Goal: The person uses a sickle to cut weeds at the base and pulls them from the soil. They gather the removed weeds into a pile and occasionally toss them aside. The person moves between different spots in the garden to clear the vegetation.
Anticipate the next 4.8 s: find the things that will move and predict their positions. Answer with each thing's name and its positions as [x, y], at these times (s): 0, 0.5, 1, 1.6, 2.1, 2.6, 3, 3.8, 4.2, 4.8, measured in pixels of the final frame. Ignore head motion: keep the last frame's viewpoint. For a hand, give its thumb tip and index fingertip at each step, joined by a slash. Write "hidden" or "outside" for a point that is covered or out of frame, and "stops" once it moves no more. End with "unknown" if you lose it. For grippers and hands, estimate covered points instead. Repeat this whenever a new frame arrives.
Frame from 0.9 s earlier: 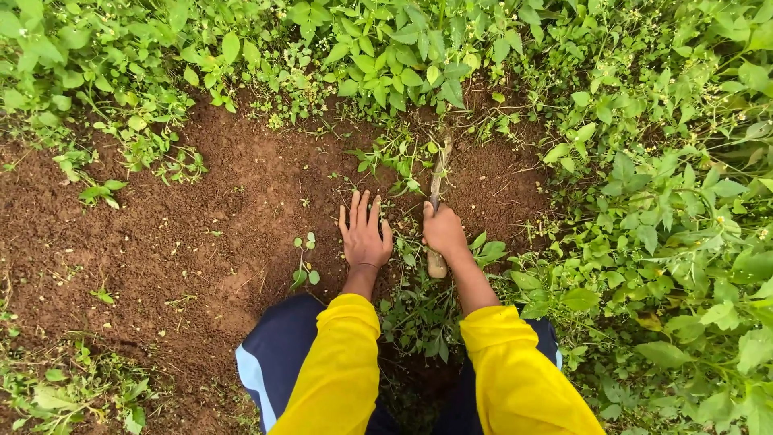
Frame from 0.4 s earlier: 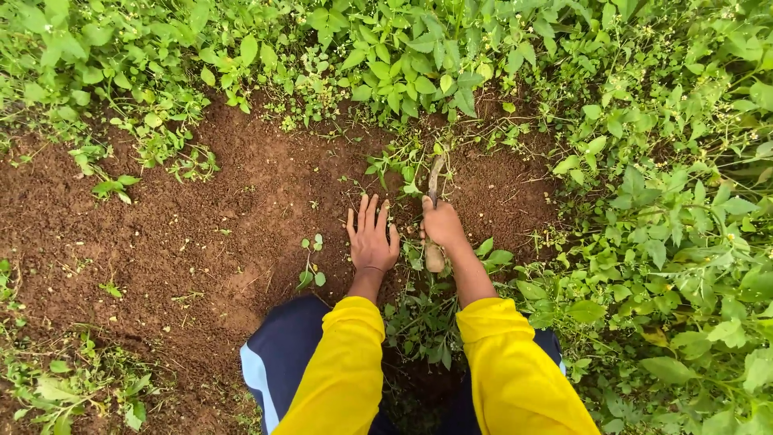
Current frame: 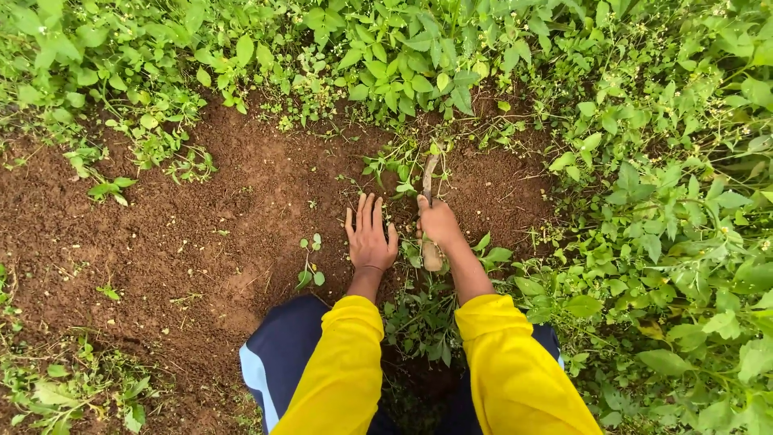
sickle with wooden handle: [428, 191] [427, 223] [478, 289] [462, 222] [489, 193] [475, 211] [462, 250] [441, 303] [430, 267] [408, 262]
bunch of cut weeds: [401, 163] [403, 178] [415, 240] [406, 240] [406, 240] [406, 240] [406, 240] [400, 262] [389, 267] [376, 355]
left hand: [391, 224]/[382, 198] [388, 219]/[364, 190] [389, 233]/[387, 234] [360, 242]/[345, 220] [357, 240]/[348, 218] [359, 240]/[350, 217] [358, 243]/[346, 219] [350, 246]/[340, 222] [341, 268]/[350, 244] [274, 259]/[290, 225]
right hand: [420, 203]/[414, 222] [419, 241]/[417, 256] [461, 310]/[469, 315] [447, 241]/[445, 253] [472, 209]/[470, 222] [463, 228]/[457, 238] [448, 274]/[443, 285] [437, 322]/[435, 350] [422, 291]/[421, 305] [398, 285]/[393, 302]

